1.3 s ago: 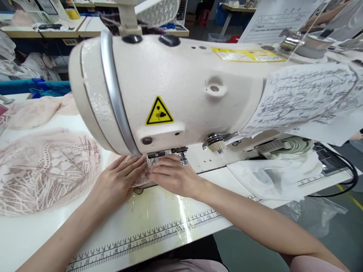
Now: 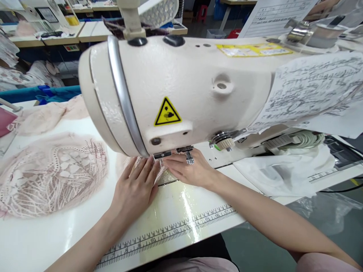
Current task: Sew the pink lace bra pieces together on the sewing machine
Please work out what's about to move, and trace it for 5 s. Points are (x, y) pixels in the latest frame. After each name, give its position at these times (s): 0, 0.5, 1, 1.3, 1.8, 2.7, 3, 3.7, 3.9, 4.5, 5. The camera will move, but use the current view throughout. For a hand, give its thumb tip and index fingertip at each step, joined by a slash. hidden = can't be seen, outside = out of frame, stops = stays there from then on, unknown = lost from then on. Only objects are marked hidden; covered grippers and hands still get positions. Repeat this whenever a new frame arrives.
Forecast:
pink lace bra cup piece: (152, 169) (151, 171) (146, 168) (144, 165) (144, 166) (144, 165) (144, 165) (132, 162) stops
left hand: (156, 179)/(162, 163) (151, 180)/(161, 165) (144, 175)/(154, 164) (148, 176)/(159, 163) (149, 176)/(158, 164) (153, 176)/(159, 161) (153, 174)/(159, 158) (154, 175)/(156, 163) (153, 174)/(156, 162) (152, 173)/(156, 160) (150, 173)/(157, 159)
right hand: (169, 163)/(164, 163) (168, 163)/(163, 163) (167, 164)/(159, 168) (163, 167)/(160, 173) (163, 168)/(159, 173) (173, 159)/(164, 161) (173, 157)/(162, 157) (160, 174)/(158, 167) (160, 173)/(157, 166) (161, 171)/(157, 158) (161, 169)/(158, 157)

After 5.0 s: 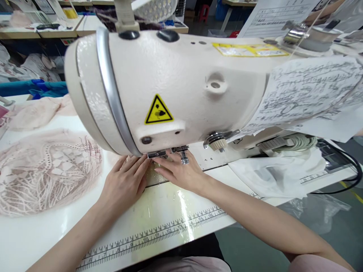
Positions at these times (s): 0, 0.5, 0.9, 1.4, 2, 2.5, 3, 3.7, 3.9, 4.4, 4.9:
pink lace bra cup piece: (125, 159) (123, 158) (124, 156) (122, 152) (120, 147) (120, 147) (120, 147) hidden hidden hidden hidden
pink lace bra cup piece: (48, 172) (48, 172) (48, 172) (48, 172) (44, 175) (44, 172) (94, 180) (141, 207) (139, 196) (134, 192) (134, 193)
right hand: (156, 168)/(153, 156) (158, 165)/(156, 155) (161, 158)/(159, 156) (161, 162)/(158, 158) (161, 164)/(158, 160) (163, 162)/(158, 160) (163, 160)/(158, 157) (168, 168)/(157, 173) (170, 163)/(162, 169) (168, 162)/(159, 165) (169, 161)/(158, 161)

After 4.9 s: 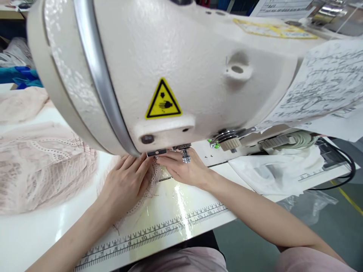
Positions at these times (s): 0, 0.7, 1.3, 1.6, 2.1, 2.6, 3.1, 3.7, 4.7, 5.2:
pink lace bra cup piece: (132, 190) (131, 186) (127, 181) (136, 170) (138, 171) (143, 174) (143, 174) (138, 174) (141, 171) (142, 170)
left hand: (149, 173)/(153, 155) (150, 171)/(153, 153) (112, 229)/(127, 222) (127, 204)/(126, 186) (140, 168)/(145, 173) (143, 173)/(156, 160) (142, 173)/(154, 158) (132, 171)/(154, 158) (132, 169)/(150, 156) (140, 171)/(151, 156)
right hand: (168, 159)/(156, 158) (168, 158)/(157, 159) (169, 163)/(160, 170) (164, 169)/(162, 173) (164, 164)/(158, 167) (165, 162)/(156, 171) (160, 165)/(155, 173) (153, 172)/(150, 175) (159, 165)/(152, 169) (163, 161)/(157, 165)

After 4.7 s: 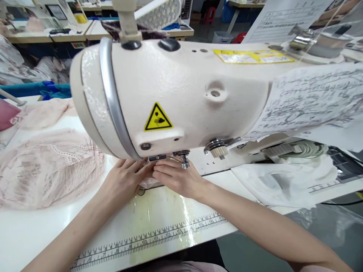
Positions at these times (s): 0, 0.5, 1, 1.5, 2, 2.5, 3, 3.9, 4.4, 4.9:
pink lace bra cup piece: (144, 175) (145, 174) (149, 172) (143, 174) (142, 172) (143, 170) (144, 168) (138, 166) (135, 166) (135, 167)
left hand: (136, 173)/(153, 161) (143, 175)/(154, 161) (149, 175)/(156, 160) (139, 175)/(152, 167) (142, 175)/(153, 165) (146, 177)/(153, 163) (148, 177)/(153, 162) (148, 173)/(156, 163) (145, 174)/(154, 166) (146, 178)/(140, 183)
right hand: (161, 170)/(154, 174) (165, 166)/(160, 170) (167, 165)/(161, 164) (163, 167)/(156, 171) (161, 170)/(156, 174) (164, 170)/(160, 172) (165, 166)/(161, 166) (171, 162)/(159, 159) (166, 165)/(158, 166) (156, 175)/(152, 177)

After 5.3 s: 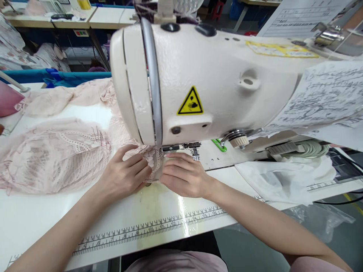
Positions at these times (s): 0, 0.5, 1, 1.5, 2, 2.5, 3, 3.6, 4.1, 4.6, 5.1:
pink lace bra cup piece: (145, 159) (145, 160) (150, 170) (151, 169) (152, 167) (150, 162) (150, 160) (147, 159) (147, 157) (143, 154) (140, 153)
left hand: (151, 171)/(144, 175) (151, 170)/(144, 180) (153, 175)/(163, 155) (150, 173)/(164, 156) (155, 173)/(164, 155) (157, 171)/(164, 154) (160, 171)/(164, 156) (152, 163)/(156, 161) (150, 162)/(155, 156) (151, 164)/(159, 154) (154, 166)/(162, 154)
right hand: (163, 174)/(164, 180) (156, 178)/(160, 182) (158, 178)/(160, 180) (157, 181)/(157, 182) (159, 176)/(160, 178) (167, 167)/(163, 172) (176, 155)/(168, 158) (166, 165)/(162, 170) (169, 160)/(162, 165) (174, 155)/(167, 158) (173, 154)/(165, 150)

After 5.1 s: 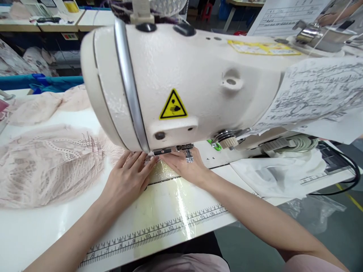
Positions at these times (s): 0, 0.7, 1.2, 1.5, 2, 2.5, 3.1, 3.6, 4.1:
pink lace bra cup piece: (134, 158) (128, 157) (127, 156) (127, 155) (125, 154) (121, 144) (124, 153) stops
pink lace bra cup piece: (51, 167) (51, 167) (51, 167) (51, 167) (51, 167) (51, 167) (23, 174) (118, 208) hidden
left hand: (149, 170)/(156, 157) (149, 167)/(152, 155) (151, 167)/(155, 154) (151, 166)/(153, 154) (151, 166)/(151, 153) (150, 166)/(151, 155) outside/(20, 150) (111, 176)/(115, 181) unknown
right hand: (168, 157)/(160, 153) (161, 161)/(157, 154) stops

